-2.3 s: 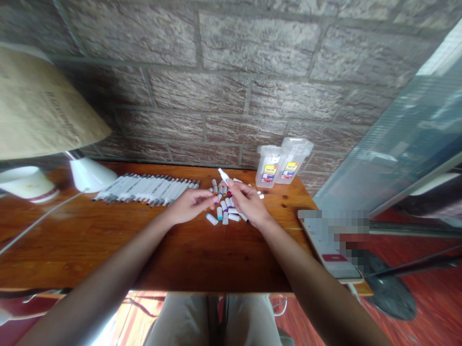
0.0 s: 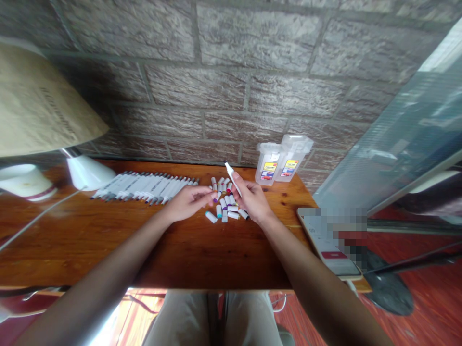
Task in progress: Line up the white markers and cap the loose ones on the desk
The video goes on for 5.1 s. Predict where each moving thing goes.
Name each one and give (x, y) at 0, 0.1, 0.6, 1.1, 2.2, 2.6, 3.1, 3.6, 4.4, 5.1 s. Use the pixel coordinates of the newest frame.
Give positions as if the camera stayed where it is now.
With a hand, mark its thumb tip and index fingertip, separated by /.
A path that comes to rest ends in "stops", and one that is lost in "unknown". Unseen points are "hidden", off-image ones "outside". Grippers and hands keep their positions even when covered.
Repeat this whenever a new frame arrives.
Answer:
white marker with blue end: (234, 180) (231, 183) (218, 195) (195, 183) (196, 195) (202, 196) (204, 200) (204, 200) (209, 198) (215, 194)
white marker cap with blue end: hidden hidden hidden hidden (226, 191) (232, 187) (232, 182) (231, 183) (225, 188) (227, 187)
left hand: (217, 197)/(215, 203) (215, 195)/(217, 197) (212, 189)/(213, 195) (193, 169)/(193, 177) (208, 180)/(204, 190) (214, 187)/(210, 193) (217, 194)/(217, 196) (218, 195)/(216, 198) (218, 198)/(218, 198) (218, 200)/(219, 193)
right hand: (234, 176)/(231, 193) (231, 178)/(226, 193) (215, 197)/(213, 204) (223, 193)/(220, 192) (227, 183)/(227, 182) (235, 174)/(233, 185) (236, 175)/(237, 176) (235, 176)/(236, 177) (222, 187)/(224, 182) (216, 196)/(219, 186)

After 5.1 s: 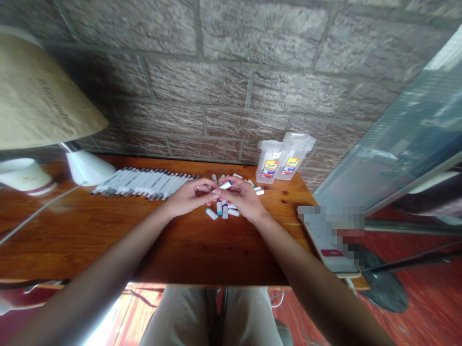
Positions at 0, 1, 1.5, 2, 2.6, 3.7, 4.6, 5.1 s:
white marker with blue end: (215, 191) (228, 186) (227, 183) (227, 181) (227, 182) stops
white marker cap with blue end: (227, 185) (248, 176) (249, 168) (243, 165) (246, 169) (244, 171) stops
left hand: (219, 197)/(219, 191) (218, 196)/(218, 197) (218, 197)/(216, 199) stops
right hand: (217, 193)/(219, 183) (224, 185)/(225, 180) (228, 178)/(227, 178) (257, 162)/(223, 173) (257, 162)/(224, 178) (250, 163)/(225, 179) (248, 164)/(225, 180) (247, 165)/(225, 179)

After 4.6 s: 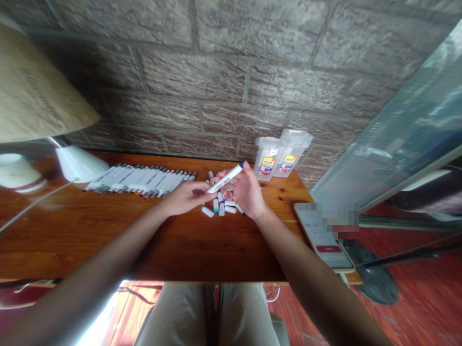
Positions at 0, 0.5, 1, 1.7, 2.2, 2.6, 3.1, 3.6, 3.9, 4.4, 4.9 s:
white marker with blue end: (223, 181) (223, 181) (222, 181) (233, 185) (245, 186) (239, 189) (250, 190) (234, 189) (228, 199) (222, 177) (229, 178)
white marker cap with blue end: (239, 168) (238, 169) (235, 171) (241, 174) (263, 170) (253, 170) (269, 174) (252, 173) (245, 175) (237, 167) (247, 161)
left hand: (216, 198)/(217, 199) (216, 196)/(216, 197) (217, 198)/(216, 200) (221, 205)/(221, 205) (218, 198)/(217, 200) (217, 198)/(216, 201) (215, 196)/(215, 197) (217, 193)/(215, 201) (218, 201)/(221, 202) (215, 192)/(216, 189) (215, 189)/(215, 195)
right hand: (245, 160)/(221, 176) (244, 161)/(222, 175) (240, 163)/(220, 178) (249, 161)/(227, 179) (272, 157)/(252, 173) (263, 156)/(240, 178) (276, 158)/(259, 178) (246, 158)/(239, 176) (238, 165)/(229, 182) (218, 182)/(218, 177) (235, 167)/(231, 173)

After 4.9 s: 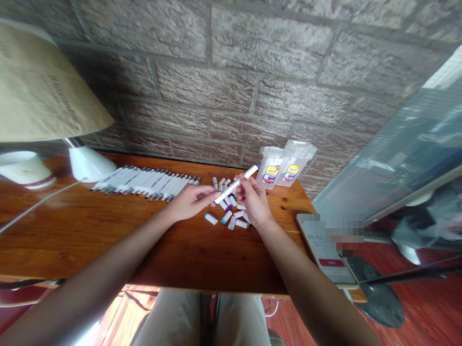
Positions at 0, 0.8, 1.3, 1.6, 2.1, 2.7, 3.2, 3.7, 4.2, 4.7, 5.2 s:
white marker cap with blue end: (252, 170) (251, 176) (253, 178) (253, 177) (253, 177) (254, 179) (256, 179) (254, 180) stops
right hand: (240, 176)/(236, 181) (238, 178)/(236, 184) (241, 177)/(237, 184) (240, 177)/(237, 186) (235, 180)/(235, 190) (236, 182)/(233, 187) (237, 181)/(234, 185) (245, 174)/(236, 184) (244, 180)/(235, 184) (256, 173)/(236, 182) (252, 173)/(237, 183)

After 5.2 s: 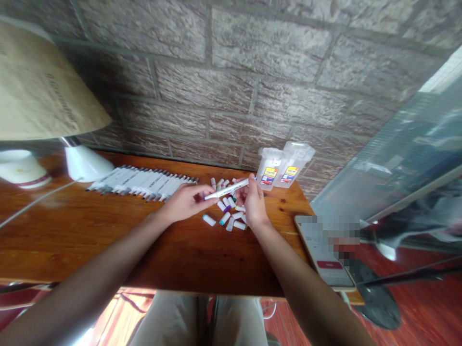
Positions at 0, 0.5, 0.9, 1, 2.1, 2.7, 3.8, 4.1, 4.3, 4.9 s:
white marker with blue end: (229, 189) (228, 187) (228, 189) (228, 189) (227, 189) (225, 185) (207, 189) stops
left hand: (217, 201)/(216, 198) (216, 199)/(217, 195) (215, 198)/(217, 195) (215, 198)/(217, 195) (214, 198)/(217, 194) (215, 188)/(211, 185) (204, 175)/(205, 178) (205, 176)/(208, 177) (206, 177)/(209, 176) (209, 182)/(214, 180)
right hand: (251, 173)/(235, 183) (248, 174)/(235, 185) (246, 174)/(241, 180) (246, 174)/(244, 181) (245, 178)/(242, 181) (244, 177)/(243, 185) (211, 203)/(211, 207) stops

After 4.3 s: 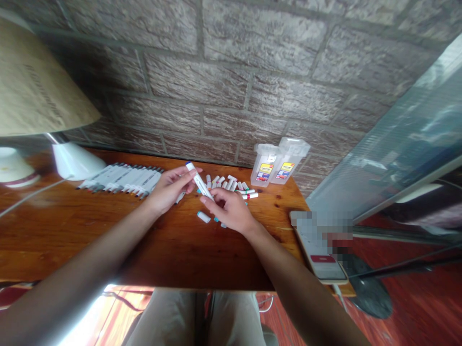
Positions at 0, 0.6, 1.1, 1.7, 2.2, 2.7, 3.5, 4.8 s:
left hand: (199, 173)/(203, 172) (202, 178)/(208, 177) (200, 179)/(207, 178) (203, 179)/(209, 181) (204, 182)/(204, 189) (204, 182)/(203, 191) (208, 184)/(204, 193) (209, 185)/(204, 194)

